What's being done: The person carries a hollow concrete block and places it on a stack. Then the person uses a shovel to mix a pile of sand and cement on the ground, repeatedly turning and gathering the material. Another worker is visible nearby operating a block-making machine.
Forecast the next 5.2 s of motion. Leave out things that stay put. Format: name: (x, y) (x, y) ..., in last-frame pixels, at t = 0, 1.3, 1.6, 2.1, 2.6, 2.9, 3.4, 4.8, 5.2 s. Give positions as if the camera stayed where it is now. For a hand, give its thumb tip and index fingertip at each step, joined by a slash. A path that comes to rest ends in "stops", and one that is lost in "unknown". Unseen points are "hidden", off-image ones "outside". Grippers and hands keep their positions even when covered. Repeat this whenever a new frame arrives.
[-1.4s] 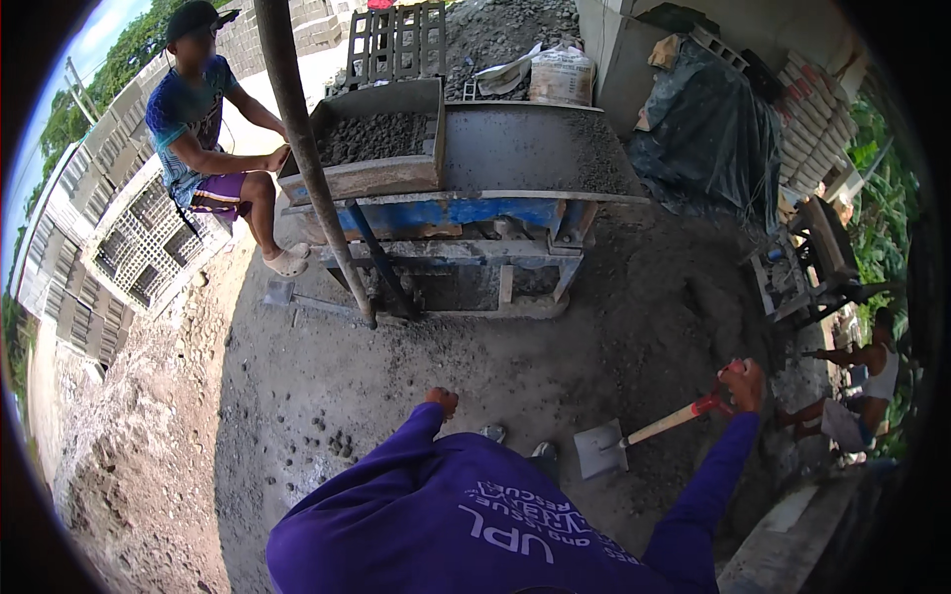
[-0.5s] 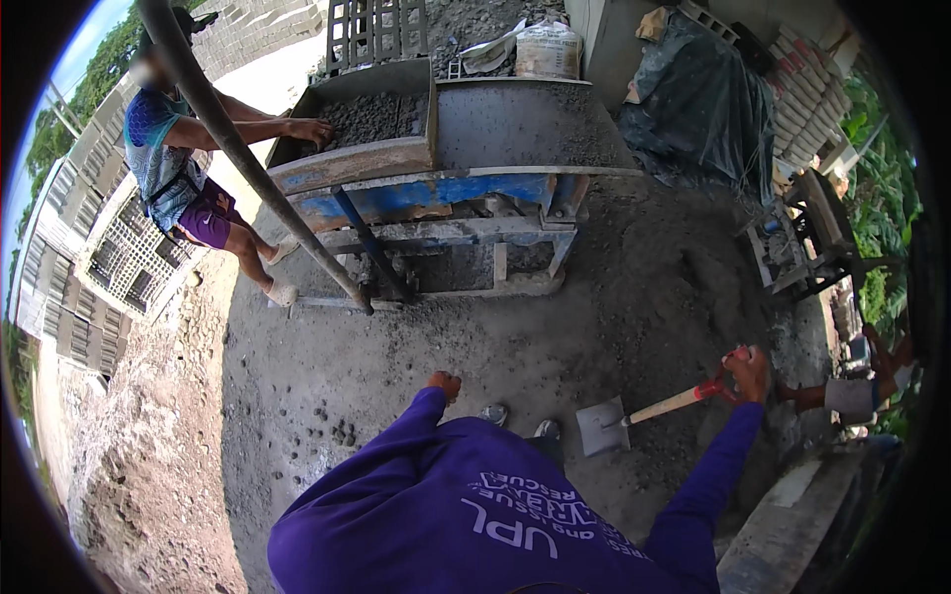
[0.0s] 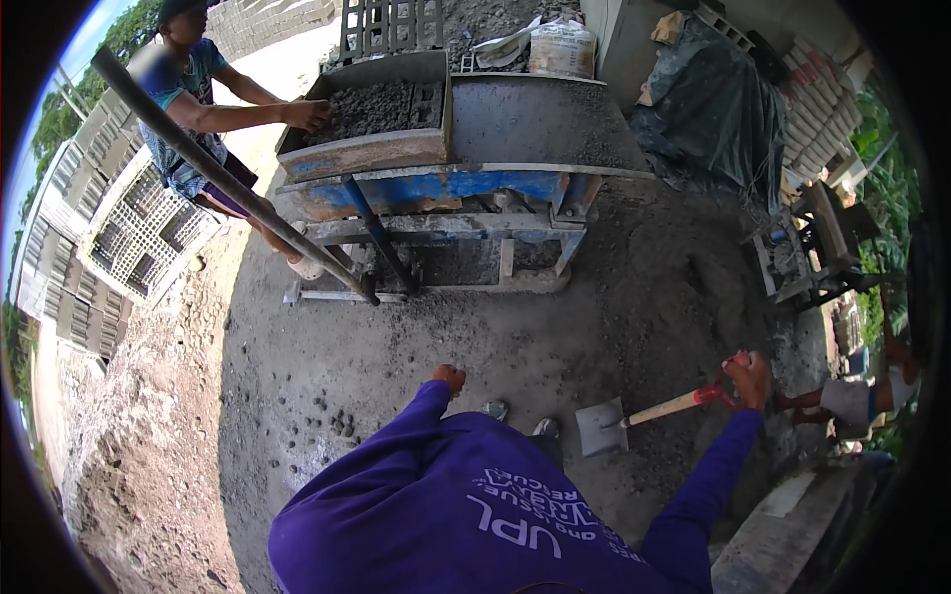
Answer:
square shovel with wooden shaft and red D-grip: (661, 410) (655, 388) (651, 389) (648, 387) (649, 378) (638, 380) (658, 387) (662, 377) (662, 372)
left hand: (460, 373)/(460, 381) (444, 367)/(447, 372) (442, 365)/(440, 370) (452, 373)/(451, 379) (529, 307)/(527, 309) (615, 314)/(616, 306) (650, 403)/(645, 380) (655, 371)/(651, 355) (657, 368)/(652, 352)
right hand: (729, 365)/(740, 365) (700, 339)/(716, 336) (695, 342)/(710, 338) (671, 339)/(686, 326) (665, 360)/(676, 343) (635, 384)/(651, 367) (664, 395)/(682, 382) (671, 375)/(683, 365) (675, 372)/(687, 363)

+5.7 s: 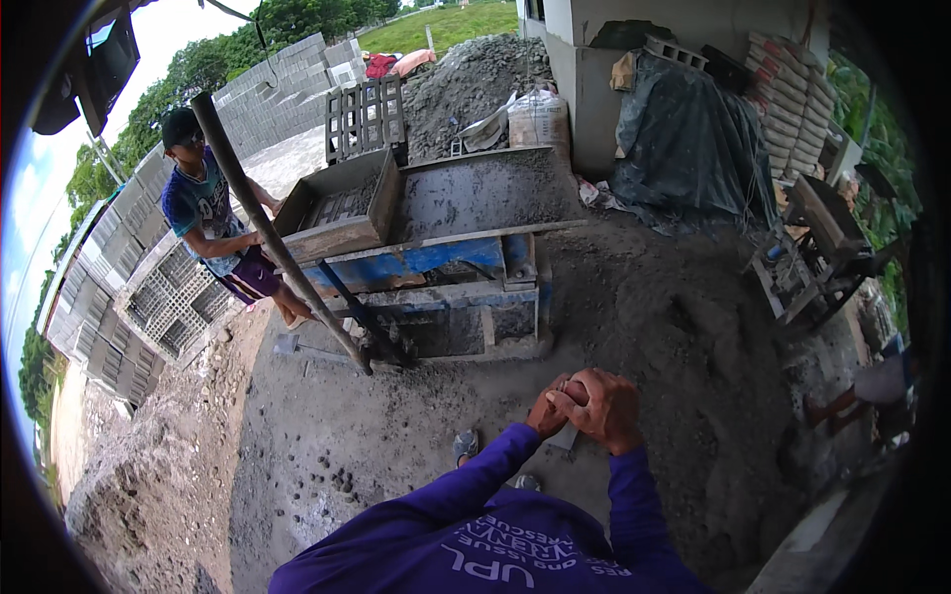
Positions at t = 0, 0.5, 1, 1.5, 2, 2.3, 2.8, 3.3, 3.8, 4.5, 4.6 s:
square shovel with wooden shaft and red D-grip: (571, 404) (566, 406) (568, 406) (571, 401) (570, 400) (569, 403) (567, 402) (565, 403) (563, 396) (551, 389) (525, 392)
left hand: (581, 401)/(580, 387) (578, 402)/(576, 387) (580, 400)/(578, 386) (584, 394)/(585, 383) (578, 393)/(579, 388) (578, 394)/(580, 388) (576, 394)/(580, 389) (575, 394)/(579, 387) (573, 384)/(575, 382) (563, 380)/(563, 377) (533, 375)/(538, 375)
right hand: (560, 394)/(581, 387) (554, 397)/(575, 388) (557, 395)/(576, 387) (559, 391)/(581, 383) (555, 393)/(577, 383) (552, 396)/(576, 386) (556, 395)/(576, 387) (548, 397)/(571, 387) (544, 388)/(567, 378) (525, 380)/(552, 373) (494, 381)/(524, 376)

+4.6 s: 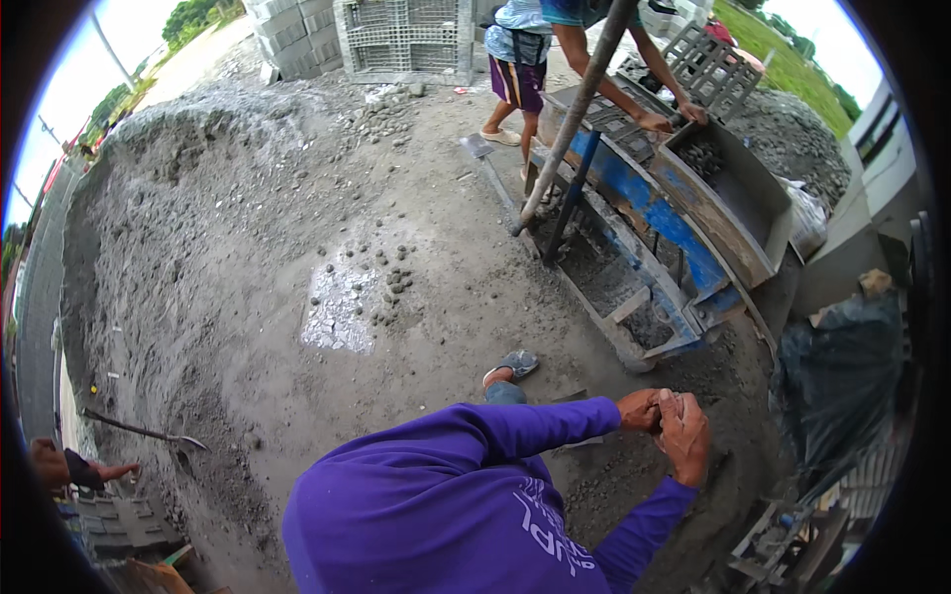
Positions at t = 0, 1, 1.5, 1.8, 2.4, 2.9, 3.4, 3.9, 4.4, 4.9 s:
square shovel with wooden shaft and red D-grip: (657, 417) (571, 371) (595, 400) (649, 397) (666, 445) stops
left hand: (670, 412)/(669, 414) (609, 305)/(622, 323) (649, 369)/(650, 364) (659, 415)/(663, 398) (669, 461)/(678, 450) stops
right hand: (664, 393)/(672, 409) (590, 297)/(605, 311) (634, 357)/(649, 368) (650, 393)/(671, 394) (677, 441)/(691, 453) (685, 434)/(697, 451) stops

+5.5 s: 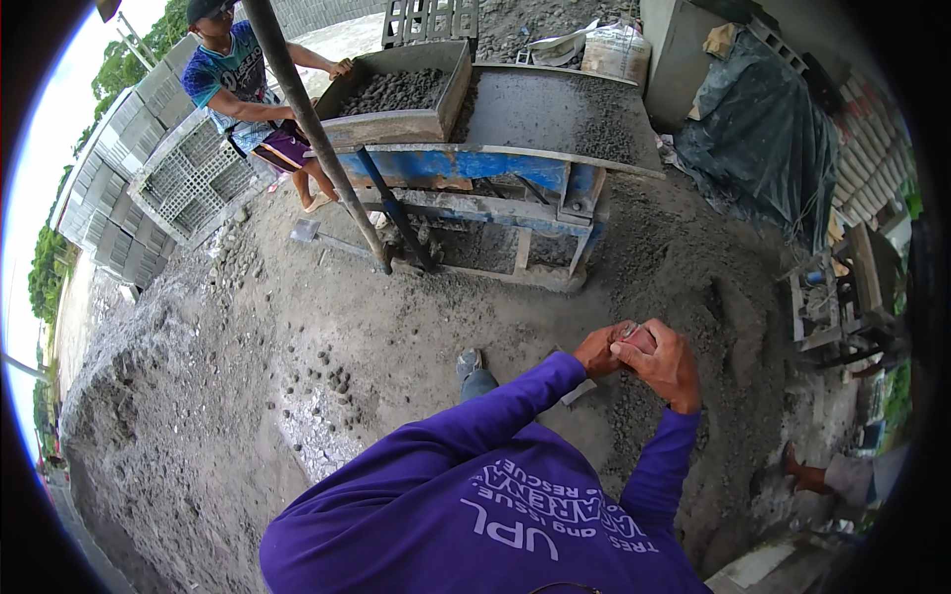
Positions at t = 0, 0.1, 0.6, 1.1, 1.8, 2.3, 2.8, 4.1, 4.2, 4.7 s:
square shovel with wooden shaft and red D-grip: (618, 353) (619, 354) (617, 346) (598, 318) (591, 293) (616, 342) (636, 364) (655, 380) (657, 392) (639, 362)
left hand: (635, 356)/(635, 343) (636, 356)/(636, 343) (633, 350)/(635, 335) (606, 324)/(627, 296) (587, 129)/(580, 129) (580, 128)/(568, 127) (578, 129)/(565, 129) (560, 128)/(557, 117) (572, 129)/(566, 117) (576, 133)/(567, 126)
right hand: (618, 345)/(646, 343) (620, 346)/(646, 343) (616, 334)/(645, 335) (614, 299)/(640, 295) (608, 286)/(640, 299) (665, 347)/(683, 361) (686, 372)/(700, 390) (677, 366)/(692, 386) (677, 374)/(692, 395) (688, 371)/(705, 391)

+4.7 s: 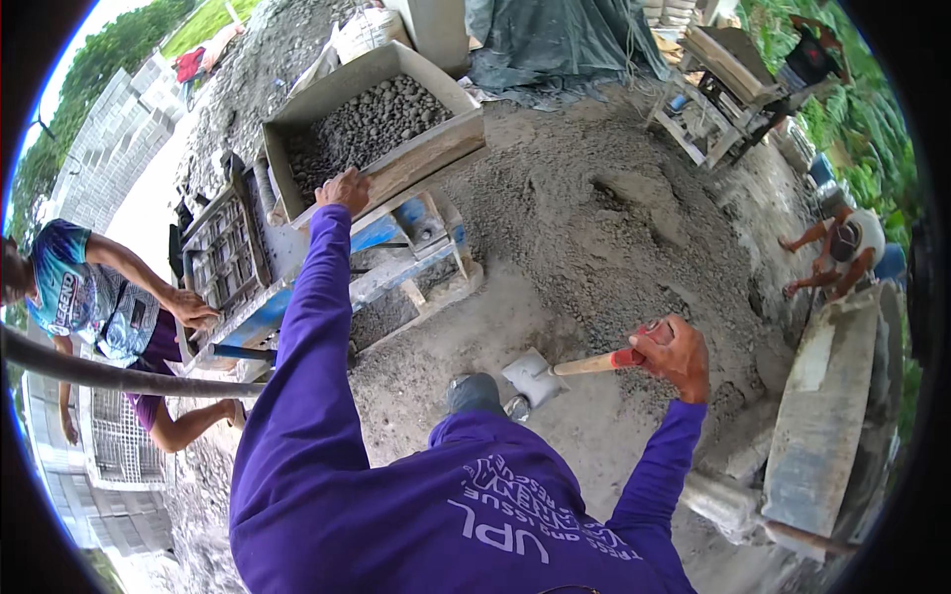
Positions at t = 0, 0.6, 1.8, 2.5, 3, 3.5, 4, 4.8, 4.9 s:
square shovel with wooden shaft and red D-grip: (585, 365) (558, 349) (609, 460) (594, 420) (593, 426) (635, 364) (652, 178) (586, 515) (563, 532)
left hand: (368, 180)/(354, 179) (365, 186)/(354, 182) (589, 494)/(578, 500) (605, 391)/(585, 393) (606, 385)/(602, 389) (633, 299)/(631, 310) (503, 64)/(509, 76) (592, 490)/(585, 491) (566, 505)/(561, 505)
right hand: (636, 342)/(664, 339) (625, 349)/(655, 350) (594, 533)/(592, 520) (593, 512)/(587, 512) (579, 538)/(576, 534) (674, 511)/(667, 508) (794, 336)/(806, 340) outside outside

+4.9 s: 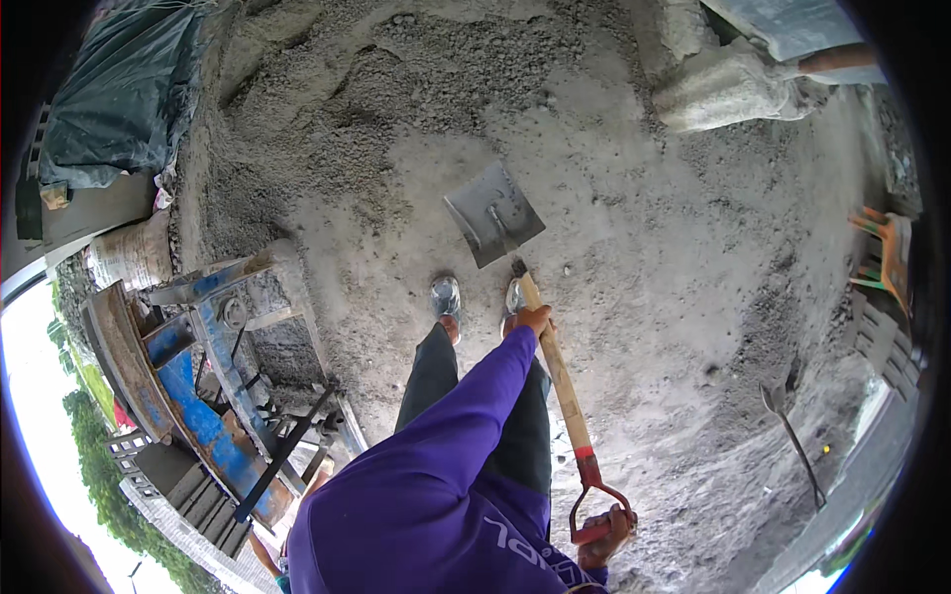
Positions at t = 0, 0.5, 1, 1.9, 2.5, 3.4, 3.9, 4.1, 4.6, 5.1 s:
square shovel with wooden shaft and red D-grip: (553, 353) (495, 206) (513, 163) (452, 194) hidden (392, 261) (431, 290) (359, 220) (433, 177) (388, 232)
left hand: (548, 306)/(546, 310) (518, 234)/(516, 240) (511, 157)/(508, 171) (407, 135)/(408, 144) (50, 219)/(55, 210) (390, 222)/(389, 225) (458, 296)/(461, 300) (397, 235)/(400, 242) (402, 187)/(412, 202) (370, 192)/(373, 198)
right hand: (620, 507)/(619, 514) (566, 368)/(557, 379) (596, 262)/(595, 265) (668, 342)/(653, 345) unknown

